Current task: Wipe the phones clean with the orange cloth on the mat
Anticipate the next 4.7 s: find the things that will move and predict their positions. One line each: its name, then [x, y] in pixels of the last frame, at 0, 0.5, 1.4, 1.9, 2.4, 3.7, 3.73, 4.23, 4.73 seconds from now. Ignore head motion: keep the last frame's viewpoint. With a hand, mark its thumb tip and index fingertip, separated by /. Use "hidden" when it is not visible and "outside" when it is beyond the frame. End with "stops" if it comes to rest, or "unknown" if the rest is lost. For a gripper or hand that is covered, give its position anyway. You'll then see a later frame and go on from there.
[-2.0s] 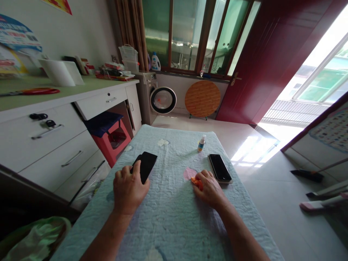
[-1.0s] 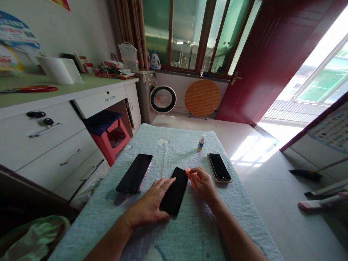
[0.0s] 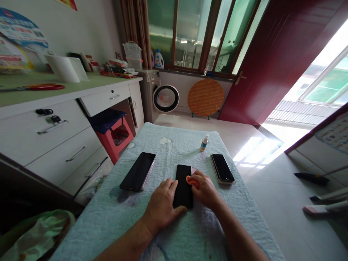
small orange cloth: [191, 181] [194, 181] [189, 191] [190, 166] [183, 185] [190, 184] [190, 180] [179, 165] [188, 165]
right hand: [194, 184]/[187, 185] [195, 183]/[189, 181] [191, 192]/[187, 198] [188, 165]/[185, 167] [183, 185]/[181, 192] [193, 185]/[189, 189] [193, 181]/[188, 185] [181, 165]/[178, 169] [188, 164]/[185, 168]

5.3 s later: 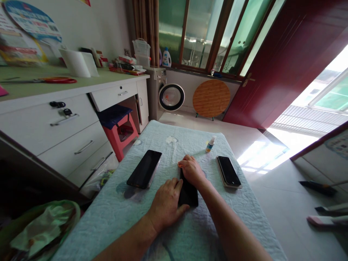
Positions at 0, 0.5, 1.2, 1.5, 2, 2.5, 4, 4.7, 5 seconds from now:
small orange cloth: [180, 165] [181, 176] [182, 191] [191, 196] [185, 188] [199, 201] [185, 191] [196, 170] [188, 180]
left hand: [188, 206]/[184, 182] [188, 206]/[184, 186] [188, 204]/[182, 173] [187, 208]/[184, 180] stops
right hand: [182, 166]/[178, 169] [184, 175]/[179, 179] [186, 196]/[182, 201] [192, 196]/[190, 203] [191, 194]/[183, 194] [201, 201]/[200, 210] [188, 194]/[183, 195] [198, 176]/[193, 171] [194, 188]/[185, 184]

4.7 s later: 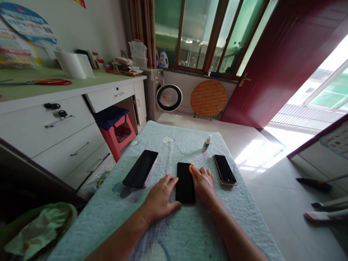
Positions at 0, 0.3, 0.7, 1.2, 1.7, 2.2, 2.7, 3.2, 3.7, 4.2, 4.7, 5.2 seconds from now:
small orange cloth: [192, 169] [184, 179] [186, 174] [192, 182] [192, 186] [194, 172] [198, 193] [201, 196] [195, 177] [194, 164] [195, 177] [200, 205]
right hand: [194, 174]/[189, 170] [190, 186]/[181, 182] [190, 181]/[182, 174] [196, 186]/[189, 188] [197, 189]/[189, 190] [196, 175]/[192, 175] [202, 196]/[199, 203] [203, 202]/[199, 206] [195, 178]/[191, 178] [195, 166]/[191, 163] [197, 182]/[192, 181] [204, 210]/[201, 215]

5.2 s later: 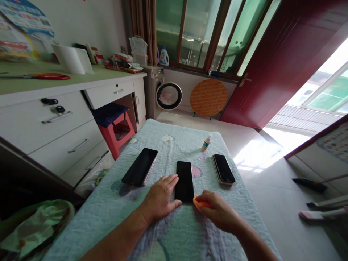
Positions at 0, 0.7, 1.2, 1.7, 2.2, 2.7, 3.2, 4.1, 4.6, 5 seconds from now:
small orange cloth: [200, 204] [190, 161] [179, 160] [190, 160] [181, 159] [186, 159] [194, 166] [195, 176] [193, 169] [192, 167]
right hand: [203, 209]/[200, 214] [193, 163]/[188, 161] [180, 160]/[176, 160] [191, 161]/[187, 161] [182, 159]/[179, 160] [188, 160]/[184, 160] [195, 169]/[191, 166] [196, 177]/[192, 179] [195, 172]/[191, 172] [194, 170]/[190, 168]

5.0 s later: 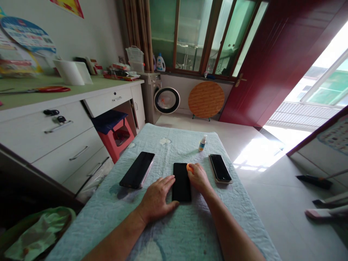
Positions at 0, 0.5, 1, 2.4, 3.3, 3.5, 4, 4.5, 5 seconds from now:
small orange cloth: [189, 167] [190, 172] [193, 186] hidden [186, 191] [183, 179] [179, 177] [182, 170] [183, 171]
left hand: [179, 202]/[177, 179] [179, 203]/[178, 179] [180, 203]/[178, 180] [177, 202]/[177, 180] [179, 204]/[177, 181] [179, 203]/[178, 180] [176, 203]/[185, 200] [176, 203]/[183, 203] [176, 202]/[182, 202]
right hand: [191, 171]/[187, 169] [192, 176]/[188, 174] [193, 188]/[194, 194] [173, 199]/[173, 206] [191, 193]/[185, 196] [186, 181]/[182, 183] [183, 181]/[178, 183] [185, 173]/[180, 174] [186, 175]/[181, 176]

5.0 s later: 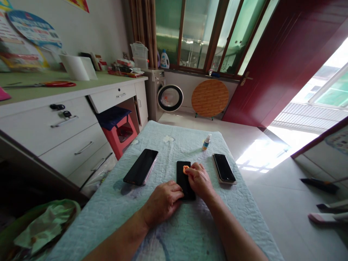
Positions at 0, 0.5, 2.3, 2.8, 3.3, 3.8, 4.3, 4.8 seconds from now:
small orange cloth: [186, 170] [179, 172] [182, 160] [177, 163] [178, 163] [177, 162] [176, 174] [178, 179]
right hand: [190, 174]/[184, 174] [181, 172]/[178, 175] [184, 163]/[181, 164] [178, 166]/[175, 167] [180, 165]/[176, 167] [179, 164]/[175, 166] [177, 173]/[174, 179] [182, 179]/[175, 184]

